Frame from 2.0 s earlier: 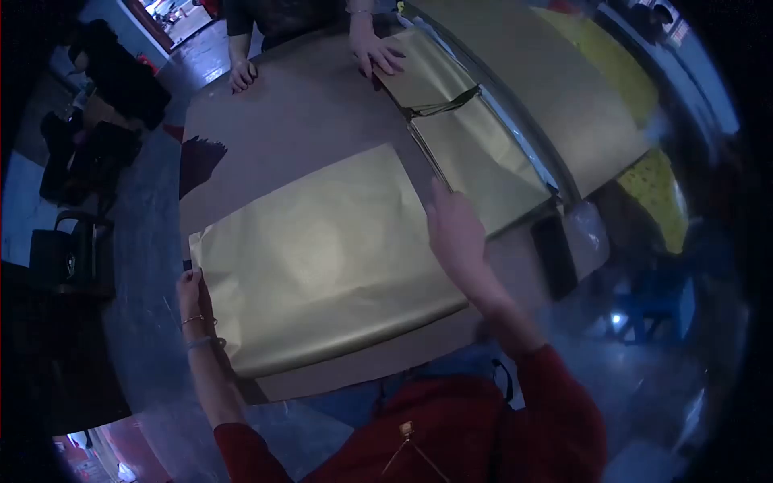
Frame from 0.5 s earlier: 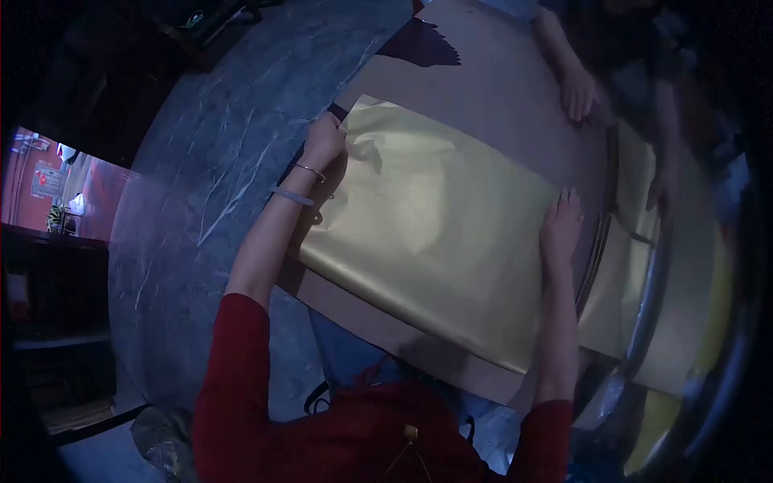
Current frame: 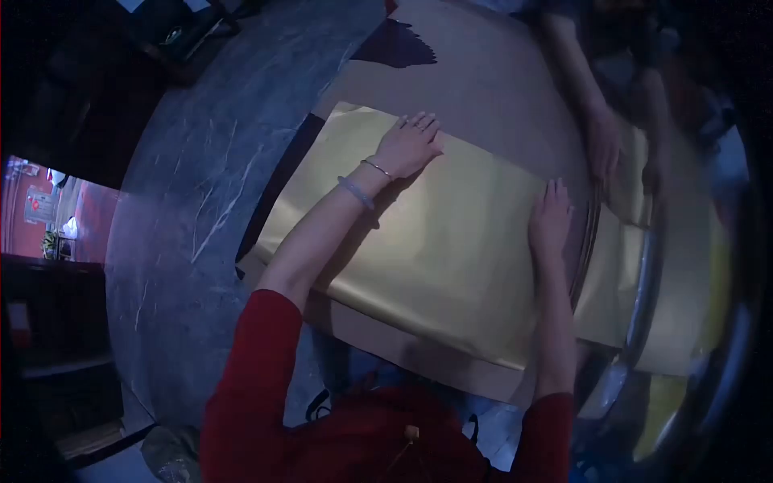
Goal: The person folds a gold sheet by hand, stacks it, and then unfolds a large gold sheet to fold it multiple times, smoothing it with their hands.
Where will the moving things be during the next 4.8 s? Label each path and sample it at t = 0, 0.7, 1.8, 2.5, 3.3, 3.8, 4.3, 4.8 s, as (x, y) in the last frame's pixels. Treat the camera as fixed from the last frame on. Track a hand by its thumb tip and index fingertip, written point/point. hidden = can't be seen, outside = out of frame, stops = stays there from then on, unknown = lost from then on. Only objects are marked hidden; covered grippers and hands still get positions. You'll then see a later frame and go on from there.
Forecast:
large gold paper sheet: (417, 229) (430, 231) (426, 223) (458, 236) (429, 234) (417, 232) (419, 236) (420, 241)
left hand: (439, 147)/(436, 123) (440, 148)/(436, 121) (423, 140)/(401, 109) (421, 143)/(402, 109) (482, 184)/(471, 158) (463, 255)/(448, 220) (377, 233)/(356, 202) (275, 229)/(277, 223)
right hand: (540, 196)/(553, 181) (548, 199)/(558, 183) (555, 197)/(570, 182) (481, 191)/(496, 169) (534, 237)/(553, 218) stops

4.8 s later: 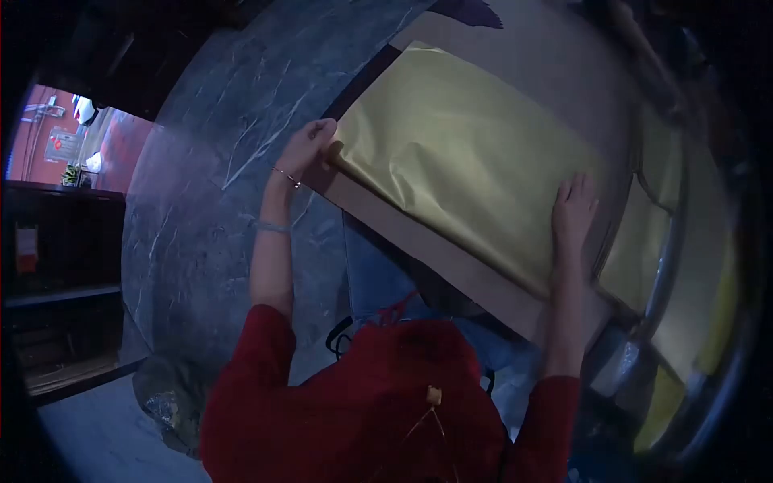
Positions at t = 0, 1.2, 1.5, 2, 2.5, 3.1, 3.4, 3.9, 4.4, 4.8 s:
large gold paper sheet: (465, 159) (458, 153) (457, 156) (470, 158) (485, 134) (510, 148) (499, 147) (484, 150) (480, 151) (475, 158)
left hand: (335, 123)/(333, 126) (346, 141)/(329, 133) (351, 131)/(352, 135) (354, 138)/(356, 140) (363, 154)/(356, 156) (357, 154)/(355, 161) (355, 161)/(345, 158) (351, 153)/(343, 151) (391, 47)/(381, 60) (391, 52)/(384, 59)
right hand: (565, 185)/(582, 174) (564, 183)/(581, 171) (565, 185)/(581, 173) (566, 183)/(582, 172) (585, 145)/(595, 129) (593, 155)/(605, 140) (587, 155)/(600, 138) (584, 158)/(596, 141) (584, 162)/(595, 145) unknown

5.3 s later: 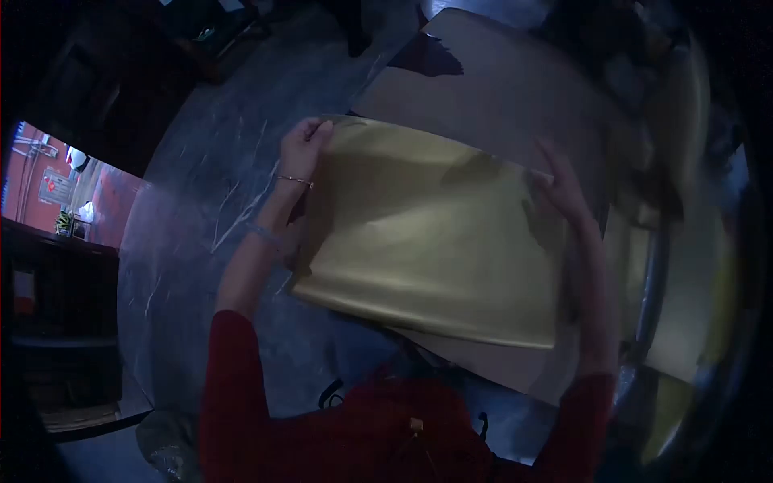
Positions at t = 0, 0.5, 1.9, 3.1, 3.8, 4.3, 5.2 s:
large gold paper sheet: (429, 229) (418, 197) (460, 234) (461, 230) (464, 231) (460, 223) (433, 211)
left hand: (329, 125)/(329, 125) (298, 97)/(301, 92) (319, 246)/(323, 243) (316, 246)/(324, 241) (464, 302)/(475, 264) stops
right hand: (538, 170)/(540, 144) (513, 155)/(508, 136) (508, 342)/(505, 325) (511, 345)/(508, 328) (509, 348)/(507, 330) (503, 257)/(501, 240) (419, 187)/(406, 167)

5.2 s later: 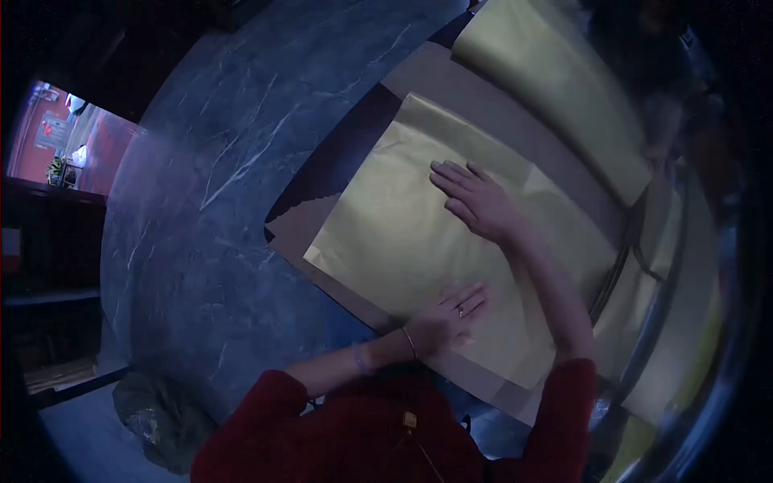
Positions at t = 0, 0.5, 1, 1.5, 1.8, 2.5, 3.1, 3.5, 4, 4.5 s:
large gold paper sheet: (459, 235) (447, 228) (444, 226) (441, 225) (447, 226) (477, 242) (491, 256) (491, 257) (491, 259) (485, 252)
right hand: (449, 204)/(437, 175) (467, 145)/(460, 117) (427, 137)/(415, 112) (379, 196)/(360, 167) (399, 161)/(387, 133) (496, 169)/(488, 140) (496, 263)/(487, 227) unknown

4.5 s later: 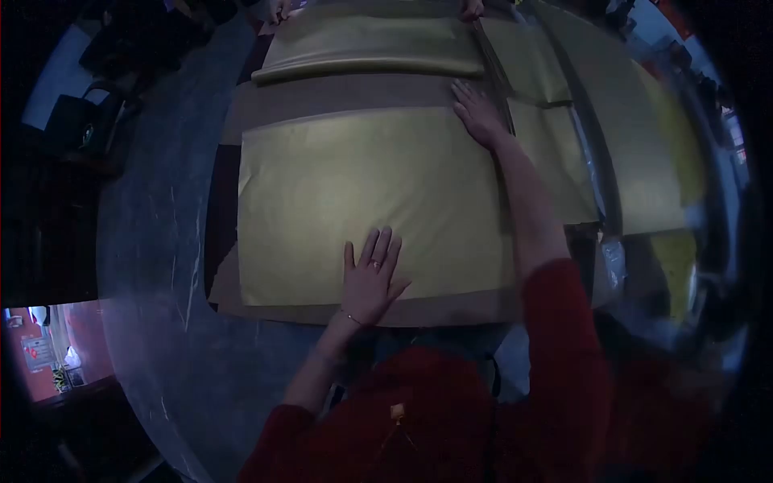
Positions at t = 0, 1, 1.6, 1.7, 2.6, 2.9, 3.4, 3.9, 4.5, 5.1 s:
large gold paper sheet: (370, 203) (385, 204) (359, 203) (360, 204) (363, 206) (366, 206) (374, 204) (377, 203) (379, 209) (343, 29)
left hand: (407, 280)/(397, 238) (408, 280)/(399, 237) (403, 259)/(393, 224) (413, 214)/(407, 181) (298, 134)/(290, 114) (260, 139)/(245, 125) (324, 143)/(317, 119) (321, 140)/(313, 118) (271, 142)/(265, 131) (108, 54)/(112, 42)
right hand: (455, 106)/(452, 86) (424, 181)/(432, 150) (426, 143)/(427, 115) (434, 144)/(438, 119) (434, 145)/(439, 122) (441, 146)/(444, 123) (350, 141)/(345, 118) (465, 113)/(472, 93) (476, 120)/(481, 108) outside

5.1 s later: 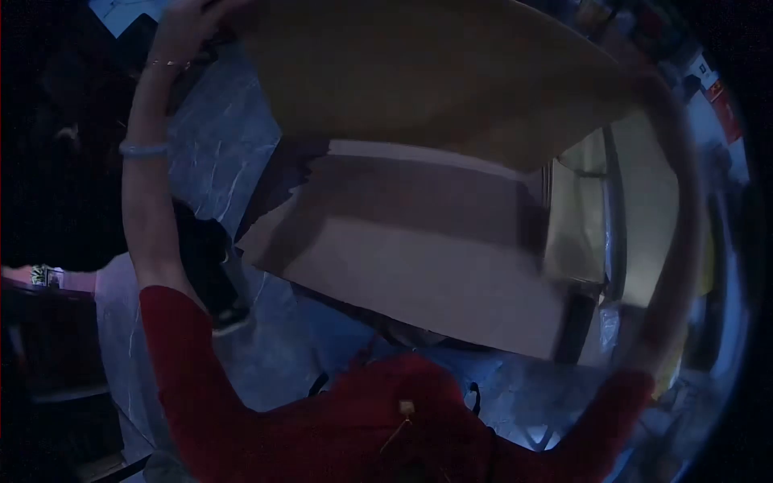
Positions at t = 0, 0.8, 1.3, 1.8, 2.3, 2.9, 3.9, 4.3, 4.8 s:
large gold paper sheet: (435, 72) (413, 225) (408, 231) (393, 260) (418, 285) (426, 302) (397, 223) stops
left hand: (243, 6)/outside (279, 295)/(293, 272) (446, 317)/(455, 291) (390, 337)/(401, 320) (367, 337)/(381, 330) (348, 326)/(367, 306) (345, 304)/(341, 313) stops
right hand: (636, 94)/(632, 83) (507, 330)/(504, 315) (513, 333)/(514, 318) (530, 280)/(547, 255) (542, 271)/(546, 269) (525, 308)/(518, 306) (490, 205)/(497, 210) (486, 201)/(493, 205) (487, 201)/(499, 207)

